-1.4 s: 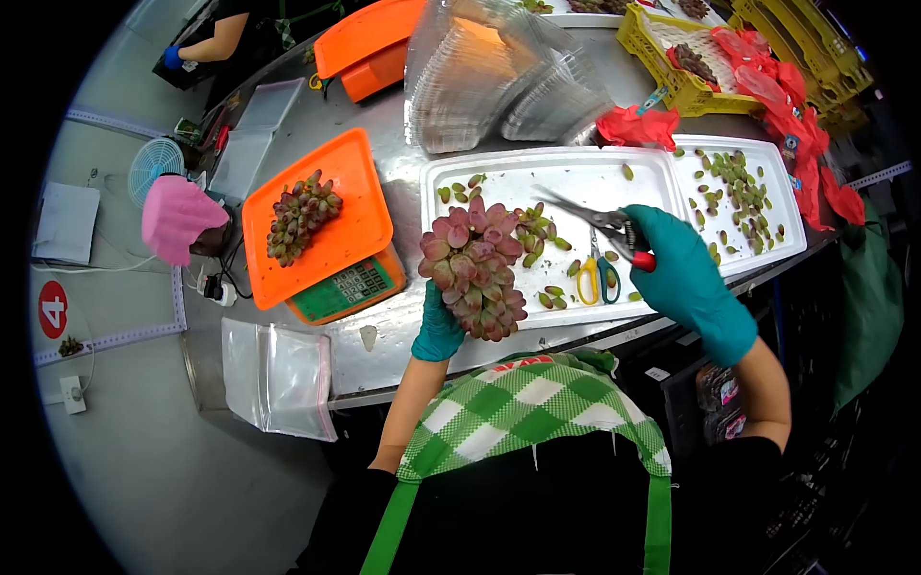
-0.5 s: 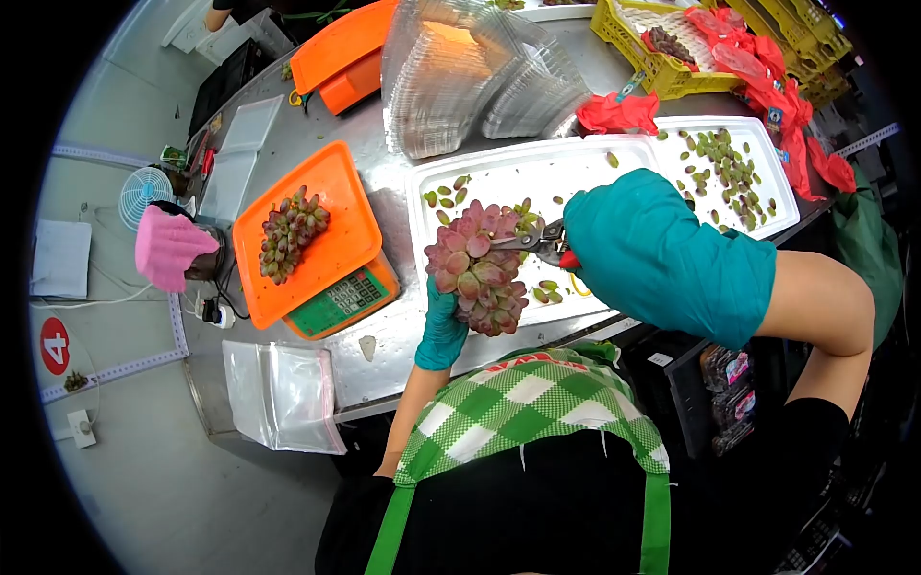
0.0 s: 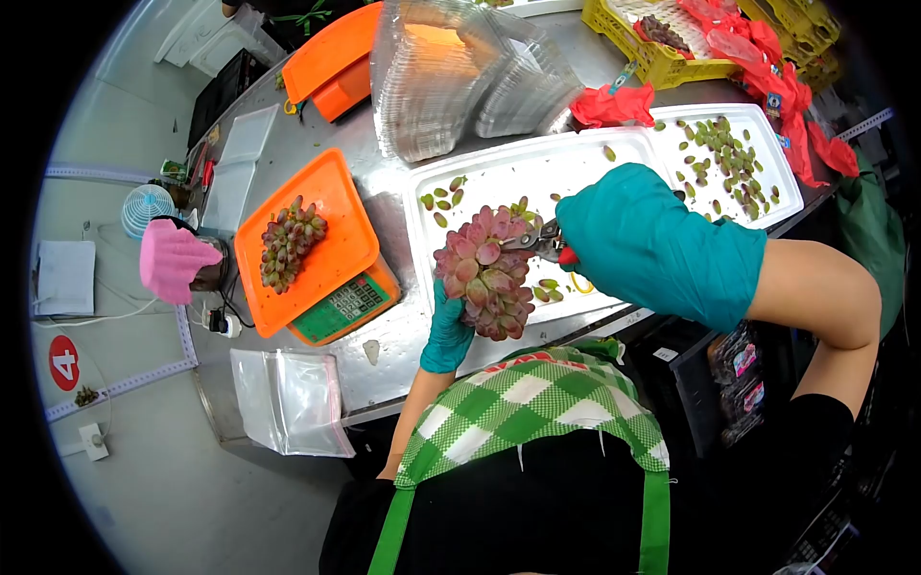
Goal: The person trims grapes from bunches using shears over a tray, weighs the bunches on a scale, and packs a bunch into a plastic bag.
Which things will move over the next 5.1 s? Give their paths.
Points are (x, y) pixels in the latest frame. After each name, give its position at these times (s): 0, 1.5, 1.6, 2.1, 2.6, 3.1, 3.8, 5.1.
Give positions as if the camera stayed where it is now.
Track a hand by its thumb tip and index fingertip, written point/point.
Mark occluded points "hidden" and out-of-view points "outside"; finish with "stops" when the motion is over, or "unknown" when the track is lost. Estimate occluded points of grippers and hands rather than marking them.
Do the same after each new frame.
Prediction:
large purple grape bunch: (486, 270) (500, 287) (500, 289) (501, 291) (503, 295) (513, 293) (511, 294) hidden
red-handled pruning shears: (550, 241) (572, 258) (570, 259) (579, 263) (586, 268) stops
left hand: (452, 291)/(462, 254) (457, 273)/(495, 259) (458, 270)/(496, 258) (457, 279)/(494, 263) (458, 280)/(498, 268) (476, 277)/(520, 255) (484, 265)/(515, 253) unknown
right hand: (599, 252)/(605, 239) (617, 262)/(601, 235) (619, 261)/(600, 235) (614, 279)/(615, 254) (617, 287)/(602, 249) (625, 283)/(607, 251) (611, 288)/(612, 254) (611, 300)/(619, 267)

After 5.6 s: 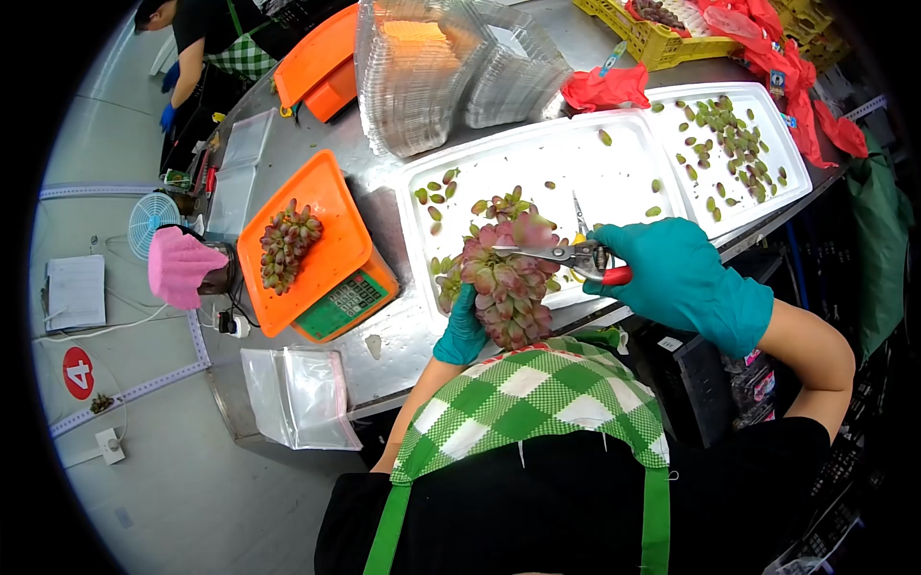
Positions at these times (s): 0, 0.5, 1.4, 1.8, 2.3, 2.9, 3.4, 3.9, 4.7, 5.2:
large purple grape bunch: (508, 280) (493, 281) (496, 235) (521, 234) (464, 263) (459, 255) (475, 261) (482, 260) (490, 267) (493, 273)
red-handled pruning shears: (583, 257) (596, 250) (557, 216) (580, 217) (529, 230) (566, 250) (564, 242) (571, 241) (566, 252) (566, 257)
left hand: (462, 275)/(509, 261) (446, 277)/(484, 253) (458, 223)/(489, 209) (464, 231)/(455, 200) (441, 262)/(474, 256) (398, 249)/(455, 219) (417, 252)/(478, 225) (436, 258)/(480, 239) (451, 265)/(497, 251) (452, 270)/(493, 253)
right hand: (602, 287)/(605, 244) (636, 254)/(616, 211) (535, 239)/(537, 213) (565, 221)/(542, 218) (524, 265)/(511, 245) (614, 245)/(592, 224) (605, 236)/(601, 226) (617, 243)/(593, 217) (612, 262)/(599, 242) (606, 263)/(601, 256)

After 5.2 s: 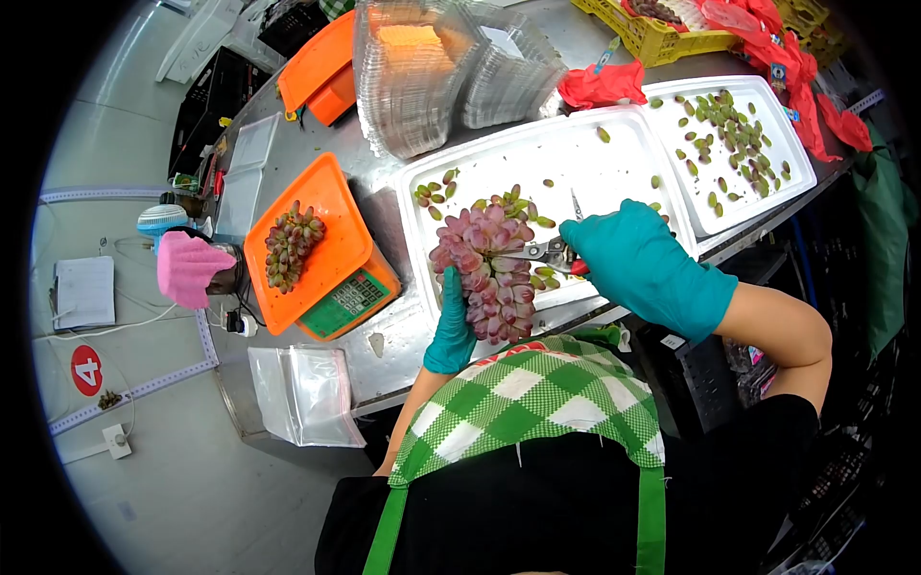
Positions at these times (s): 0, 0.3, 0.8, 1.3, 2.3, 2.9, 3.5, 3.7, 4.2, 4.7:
large purple grape bunch: (488, 270) (492, 270) (494, 272) (499, 274) (484, 257) (507, 262) (513, 266) (515, 265) stops
red-handled pruning shears: (555, 253) (570, 250) (557, 251) (563, 254) (565, 269) (578, 252) (584, 249) (578, 244) (579, 243) (583, 254)
left hand: (446, 268)/(489, 251) (454, 268)/(492, 254) (456, 268)/(500, 256) (458, 267)/(505, 258) (438, 251)/(474, 233) (497, 254)/(500, 240) (504, 257)/(511, 241) (504, 253)/(514, 240) unknown
right hand: (596, 258)/(591, 251) (615, 253)/(611, 249) (600, 242)/(583, 218) (605, 254)/(596, 242) (566, 294)/(563, 253) (614, 255)/(588, 228) (624, 248)/(603, 224) (614, 235)/(608, 226) (610, 240)/(606, 236) (610, 267)/(595, 235)

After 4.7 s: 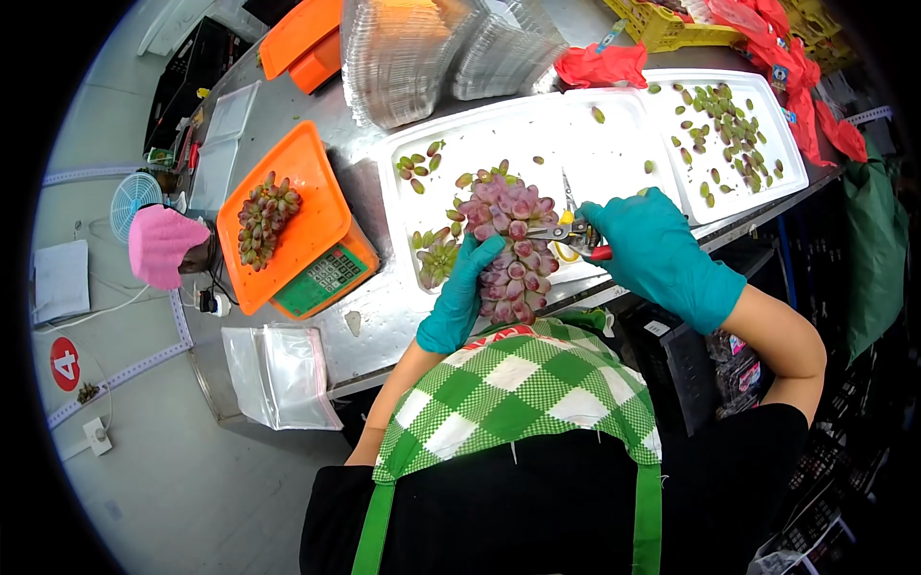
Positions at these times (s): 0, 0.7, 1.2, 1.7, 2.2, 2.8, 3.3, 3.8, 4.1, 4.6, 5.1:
large purple grape bunch: (509, 249) (505, 245) (504, 246) (500, 240) (497, 239) (492, 241) (488, 238) (480, 225) (474, 216) (487, 202) (447, 216)
red-handled pruning shears: (578, 236) (571, 241) (569, 240) (563, 247) (550, 232) (586, 166) (616, 164) (635, 169) stops
yellow and green scissors: (571, 220) (571, 220) (571, 220) (571, 220) (571, 220) (571, 220) (571, 220) (569, 217) (583, 223) (542, 194) (502, 193)
left hand: (499, 241)/(507, 223) (498, 245)/(499, 221) (494, 245)/(500, 221) (497, 239)/(489, 214) (501, 241)/(477, 211) (457, 231)/(498, 221) (475, 247)/(474, 219) (449, 233)/(459, 211) (437, 210)/(453, 195) (484, 189)/(453, 157) (397, 208)/(441, 181)
right hand: (607, 251)/(592, 217) (603, 259)/(586, 225) (602, 256)/(580, 223) (596, 269)/(592, 243) (597, 245)/(591, 219) (616, 196)/(616, 142) (613, 185)/(635, 146) (568, 236)/(583, 195) (581, 238)/(582, 215) (530, 201)/(518, 184) (492, 206)/(487, 188)

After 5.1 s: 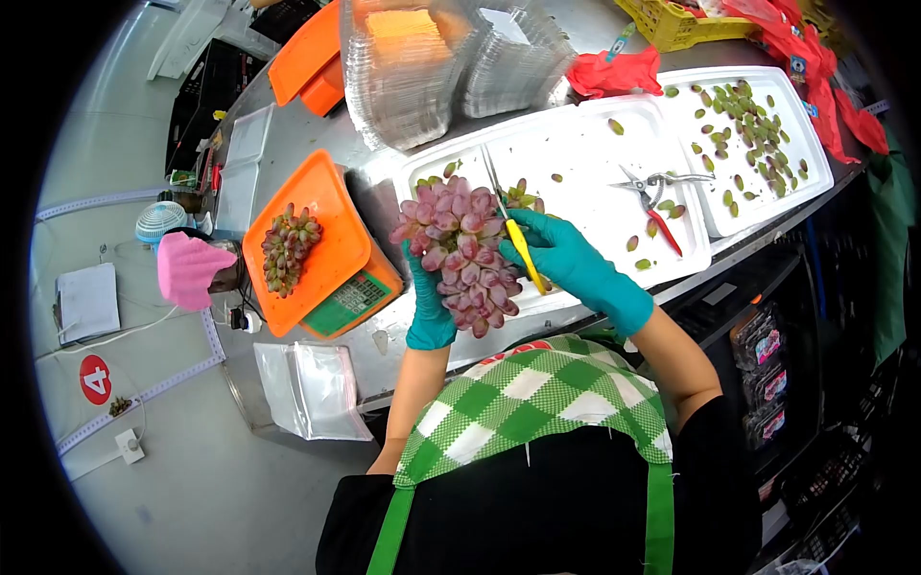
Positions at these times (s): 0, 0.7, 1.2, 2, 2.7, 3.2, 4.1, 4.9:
large purple grape bunch: (460, 252) (476, 256) (488, 266) (497, 270) (508, 272) (512, 276) (510, 274) (495, 276)
yellow and green scissors: (512, 230) (543, 250) (532, 267) (561, 264) (568, 275) (572, 282) (591, 285) (588, 282)
left hand: (410, 246)/(455, 213) (430, 242)/(474, 220) (442, 252)/(489, 230) (449, 243)/(500, 232) (475, 245)/(520, 237) (473, 245)/(521, 241) (475, 248)/(520, 239) (454, 258)/(495, 244)
right hand: (504, 243)/(499, 220) (585, 255)/(575, 222) (586, 246)/(591, 238) (600, 242)/(591, 223) (594, 278)/(594, 268) (610, 257)/(606, 238) (609, 299)/(620, 266) (610, 299)/(594, 253)

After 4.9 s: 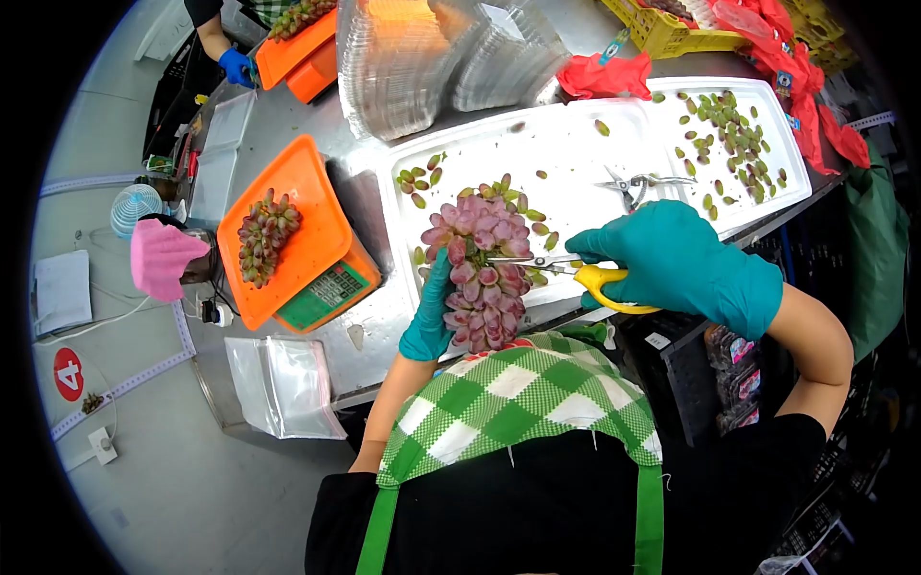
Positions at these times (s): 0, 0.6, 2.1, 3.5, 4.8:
large purple grape bunch: (481, 269) (487, 273) (482, 277) (488, 249) hidden
yellow and green scissors: (586, 272) (566, 276) (559, 290) (550, 219) (531, 303)
left hand: (441, 249)/(481, 237) (455, 258)/(488, 243) (439, 258)/(478, 234) (421, 220)/(473, 203) unknown
right hand: (603, 291)/(586, 246) (591, 288)/(599, 259) (581, 301)/(605, 266) (532, 218)/(520, 205) (573, 298)/(572, 278)

